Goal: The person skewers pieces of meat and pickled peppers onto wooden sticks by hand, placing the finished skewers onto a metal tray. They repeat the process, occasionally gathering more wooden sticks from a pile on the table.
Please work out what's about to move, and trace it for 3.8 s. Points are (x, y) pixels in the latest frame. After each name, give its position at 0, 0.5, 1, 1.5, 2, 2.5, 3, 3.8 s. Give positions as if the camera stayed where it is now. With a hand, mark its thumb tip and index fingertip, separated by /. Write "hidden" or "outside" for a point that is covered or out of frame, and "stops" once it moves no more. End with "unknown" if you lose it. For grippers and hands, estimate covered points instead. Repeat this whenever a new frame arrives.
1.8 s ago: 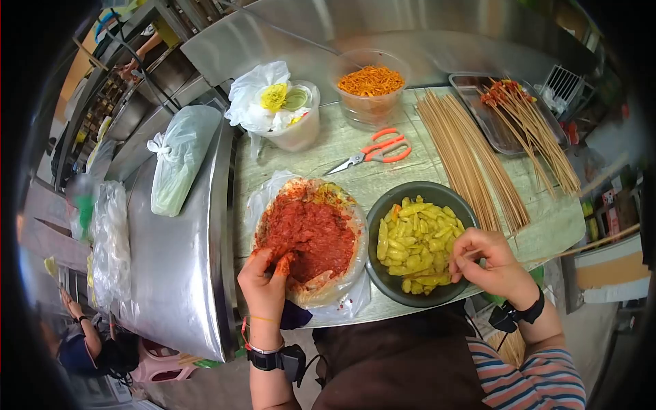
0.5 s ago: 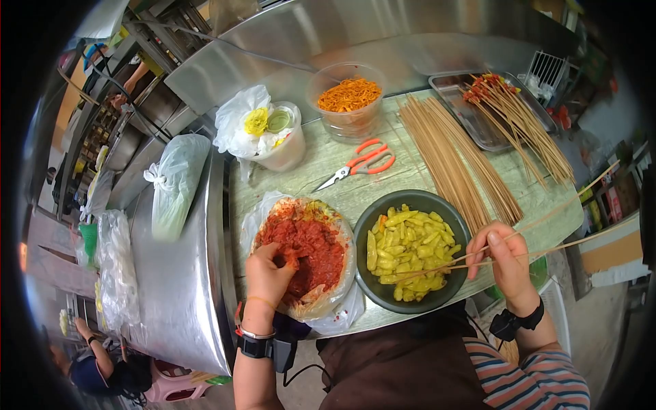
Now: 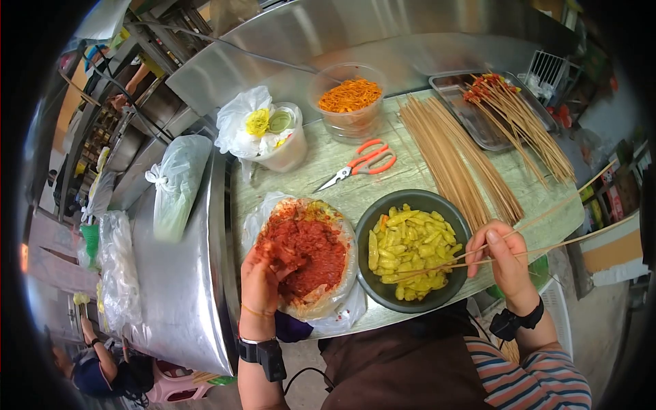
pair of wooden skewers: (504, 246) (522, 238) (542, 238) (506, 237) (453, 286) (432, 203) (442, 188) (431, 175)
piece of red marinated meat: (271, 253) (292, 256) (304, 254) (317, 262) (320, 260) (326, 264) (325, 259) (320, 264)
yellow-green pickled pepper: hidden hidden hidden (374, 258) (325, 256) (338, 261) (336, 255) (327, 262)
left hand: (275, 252)/(277, 242) (301, 256)/(299, 246) (311, 254)/(310, 241) (317, 256)/(326, 246) (330, 261)/(328, 245) (334, 264)/(337, 258) (334, 261)/(328, 241) (320, 264)/(324, 250)
right hand: (493, 231)/(477, 246) (490, 224)/(472, 236) (494, 237)/(482, 254) (485, 219)/(467, 244) (412, 275)/(400, 273) (424, 178)/(412, 197) (419, 174)/(410, 197) (396, 173)/(391, 195)

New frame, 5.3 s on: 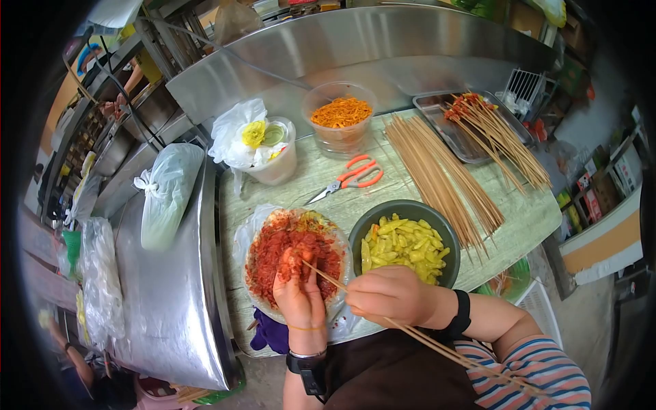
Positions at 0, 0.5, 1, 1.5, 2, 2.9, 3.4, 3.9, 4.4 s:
pair of wooden skewers: (412, 331) (438, 230) (490, 142) hidden hidden hidden hidden hidden hidden
pair of wooden skewers: hidden hidden hidden hidden (456, 166) (473, 206) (487, 229) (491, 227) (494, 234)
piece of red marinated meat: (295, 261) (326, 237) (460, 106) hidden hidden hidden hidden hidden hidden
left hand: (299, 269)/(291, 251) (277, 270)/(274, 248) (310, 256)/(309, 237) (303, 268)/(299, 252) (295, 266)/(286, 250) (291, 283)/(287, 273) (291, 279)/(287, 272) (276, 272)/(277, 265) (266, 269)/(269, 259)
right hand: (352, 309)/(349, 299) (443, 228)/(431, 229) (496, 129)/(492, 129) (448, 170)/(454, 171) (450, 171)/(454, 177) (468, 209)/(461, 211) (460, 231)/(453, 245) (462, 231)/(455, 245) (462, 239)/(457, 252)

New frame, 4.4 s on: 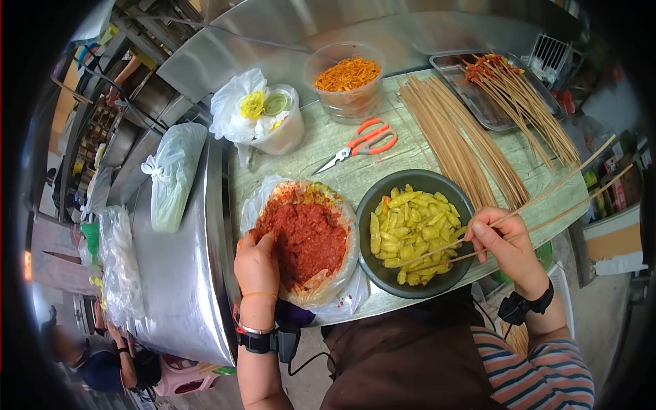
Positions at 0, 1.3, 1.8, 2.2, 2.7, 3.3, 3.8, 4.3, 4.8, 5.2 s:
pair of wooden skewers: (516, 223) hidden (496, 241) (502, 231) (549, 210) (520, 214) (509, 204) (458, 198) (438, 177) (439, 180)
piece of red marinated meat: hidden (312, 239) (281, 248) (277, 249) (285, 240) (308, 245) (319, 243) (327, 247) stops
yellow-green pickled pepper: hidden hidden hidden hidden hidden hidden (373, 231) (326, 241) (340, 236) (340, 233)
left hand: (268, 247)/(271, 236) (310, 252)/(313, 239) (288, 251)/(292, 243) (281, 248)/(284, 234) (295, 241)/(294, 227) (316, 239)/(318, 232) (318, 241)/(322, 233) (338, 246)/(337, 229) (332, 244)/(334, 235) (332, 244)/(332, 229)

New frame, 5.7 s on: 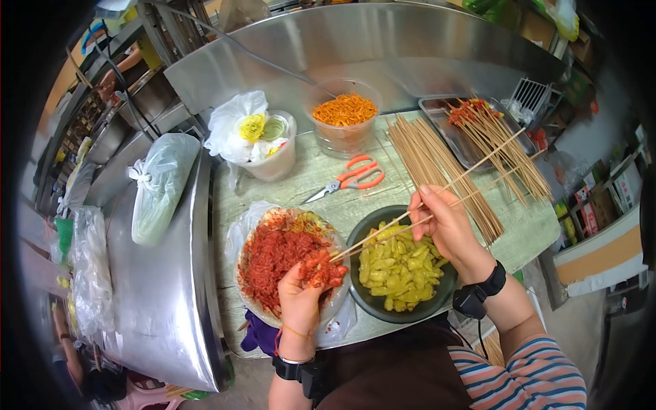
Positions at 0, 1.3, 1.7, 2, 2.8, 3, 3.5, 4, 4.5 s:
pair of wooden skewers: (438, 204) (444, 270) (430, 300) (420, 306) (419, 322) (406, 318) (474, 211) (498, 154) hidden
piece of red marinated meat: (319, 269) (289, 271) (284, 269) (280, 268) (286, 274) (289, 270) (353, 171) (469, 114) hidden
yellow-green pickled pepper: (332, 254) (290, 258) (286, 258) (283, 259) (287, 265) (292, 262) hidden hidden hidden
left hand: (326, 270)/(326, 254) (291, 274)/(286, 255) (287, 273)/(282, 255) (284, 275)/(280, 258) (278, 276)/(285, 258) (286, 277)/(292, 259) (268, 281)/(272, 247) (276, 273)/(268, 251) (275, 282)/(269, 259)
right hand: (427, 187)/(416, 207) (438, 255)/(417, 264) (408, 292)/(393, 290) (396, 304)/(382, 296) (372, 317)/(366, 310) (354, 308)/(349, 301) (496, 211)/(482, 210) (506, 146)/(497, 145) (448, 178)/(454, 178)

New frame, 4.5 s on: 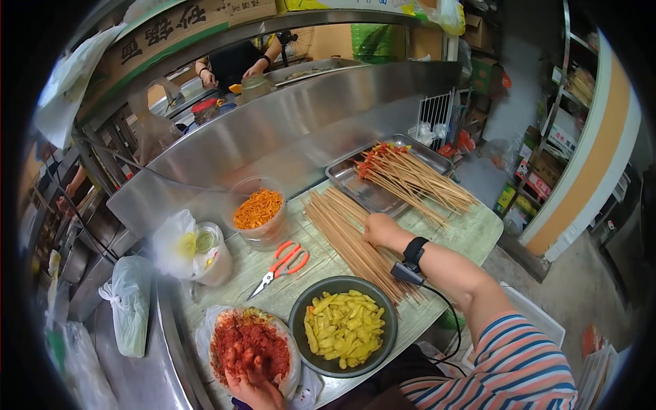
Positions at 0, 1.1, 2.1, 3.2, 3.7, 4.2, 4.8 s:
pair of wooden skewers: (373, 231) (388, 300) (398, 303) (412, 290) (415, 290) (405, 281) (358, 296)
piece of red marinated meat: hidden hidden (268, 356) (247, 362) (254, 349) (260, 350) (264, 355)
yellow-green pickled pepper: hidden hidden hidden hidden hidden (317, 330) (276, 345)
left hand: (237, 369)/(228, 353) (226, 377)/(217, 365) (274, 361)/(267, 359) (246, 356)/(250, 351) (256, 351)/(254, 340) (266, 349)/(263, 340) (246, 352)/(257, 340)
right hand: (365, 235)/(372, 232) (362, 314)/(361, 321) (378, 304)/(373, 318) (386, 294)/(377, 310) (370, 301)/(366, 313) (363, 290)/(359, 306) (343, 286)/(333, 305)

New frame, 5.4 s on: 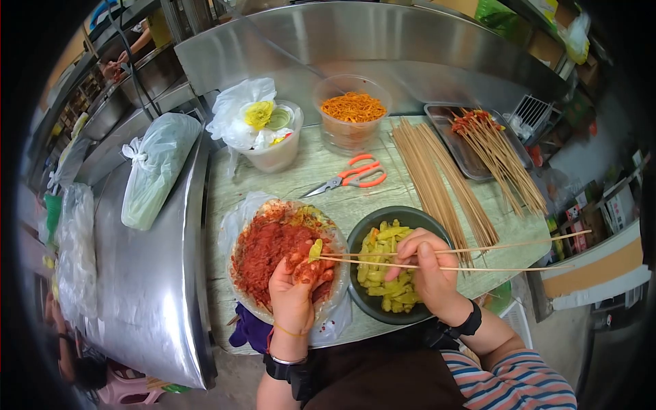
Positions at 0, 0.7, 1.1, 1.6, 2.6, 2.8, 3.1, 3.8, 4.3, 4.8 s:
pair of wooden skewers: (449, 260) (452, 229) (456, 211) (456, 197) (429, 311) (421, 321) (432, 298) (442, 266) (417, 336) (395, 309)
piece of red marinated meat: (306, 265) (317, 266) (321, 263) (320, 267) (289, 260) stops
yellow-green pickled pepper: (316, 250) (334, 261) (337, 256) (337, 258) (295, 248) (292, 248) (291, 250) (300, 252) (298, 250) (294, 251)
left hand: (318, 265)/(311, 245) (322, 266)/(322, 253) (322, 266)/(320, 249) (311, 269)/(319, 255) (284, 262)/(284, 247) (284, 262)/(282, 247) (283, 262)/(279, 247) (291, 264)/(288, 247) (289, 262)/(286, 247) (282, 262)/(278, 246)
right hand: (424, 244)/(404, 256) (451, 213)/(428, 229) (430, 203)/(414, 222) (416, 201)/(405, 220) (379, 298)/(372, 293) (367, 305)/(361, 298) (389, 288)/(379, 283) (408, 254)/(389, 265) (363, 312)/(357, 307) (360, 300)/(357, 287)

